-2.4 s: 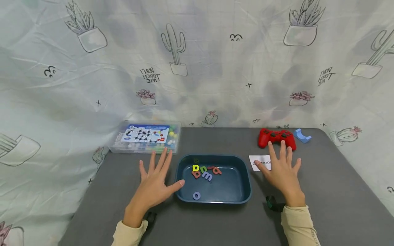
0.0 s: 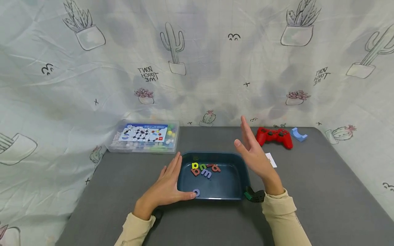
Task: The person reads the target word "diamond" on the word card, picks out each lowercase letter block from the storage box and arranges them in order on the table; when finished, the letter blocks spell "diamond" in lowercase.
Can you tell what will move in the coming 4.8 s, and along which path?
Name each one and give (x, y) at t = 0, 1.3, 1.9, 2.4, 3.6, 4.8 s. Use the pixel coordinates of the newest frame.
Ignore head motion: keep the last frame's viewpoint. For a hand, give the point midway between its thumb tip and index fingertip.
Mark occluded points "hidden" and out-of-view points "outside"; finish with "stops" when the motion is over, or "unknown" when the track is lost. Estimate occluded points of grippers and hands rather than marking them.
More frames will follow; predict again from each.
right hand: (238, 129) (209, 163) (206, 167) (202, 168) (203, 170) (204, 172)

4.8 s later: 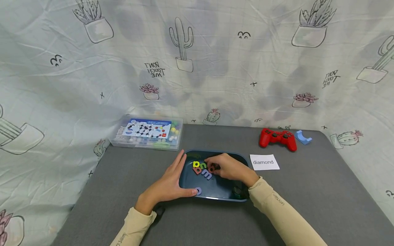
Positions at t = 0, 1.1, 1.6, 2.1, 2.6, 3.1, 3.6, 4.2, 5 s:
red letter d block: (212, 168) (214, 168) (213, 167) (212, 160) (222, 158) (236, 161) (252, 163) (259, 169) (262, 174)
right hand: (207, 171) (207, 173) (208, 170) (210, 163) (219, 161) (234, 163) (250, 165) (258, 171) (260, 172)

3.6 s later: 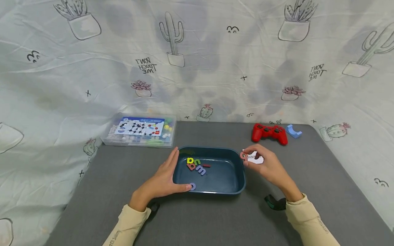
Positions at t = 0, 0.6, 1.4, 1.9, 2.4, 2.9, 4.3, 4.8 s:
red letter d block: (244, 156) (251, 162) (254, 167) (253, 164) (251, 164) (250, 168) stops
right hand: (242, 158) (250, 164) (252, 165) (250, 167) (250, 166) (248, 172) (248, 172) (248, 148)

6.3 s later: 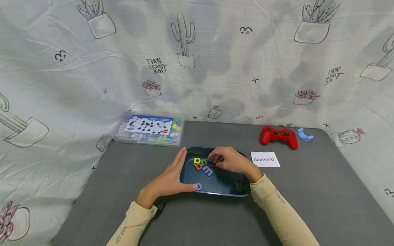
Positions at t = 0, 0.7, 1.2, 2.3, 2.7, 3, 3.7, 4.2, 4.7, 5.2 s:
red letter i block: (213, 166) (213, 166) (213, 165) (213, 166) (212, 166) (212, 166) (212, 164) (212, 159) (214, 158) (221, 158)

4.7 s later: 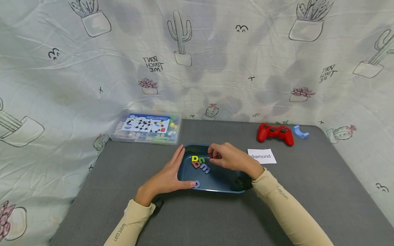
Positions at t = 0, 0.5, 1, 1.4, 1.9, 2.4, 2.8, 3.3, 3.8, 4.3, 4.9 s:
red letter i block: (211, 156) (218, 155) (227, 157) (236, 160) (243, 162) (243, 161) (241, 163) (243, 163) (247, 162) (253, 160) (255, 160)
right hand: (208, 160) (214, 159) (224, 160) (232, 164) (240, 166) (241, 165) (240, 167) (243, 167) (246, 164) (251, 164) (253, 163)

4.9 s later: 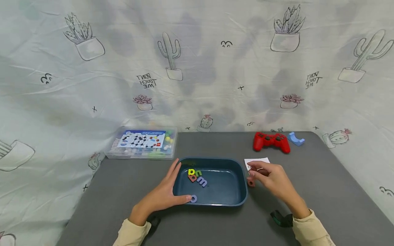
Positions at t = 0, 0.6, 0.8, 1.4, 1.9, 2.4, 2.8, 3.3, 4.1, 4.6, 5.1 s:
red letter i block: (250, 168) (255, 169) (257, 169) (259, 172) (258, 178) stops
right hand: (248, 171) (253, 170) (255, 170) (258, 175) (255, 182) (254, 184) (257, 184) (257, 184) (256, 183) (255, 158) (235, 143)

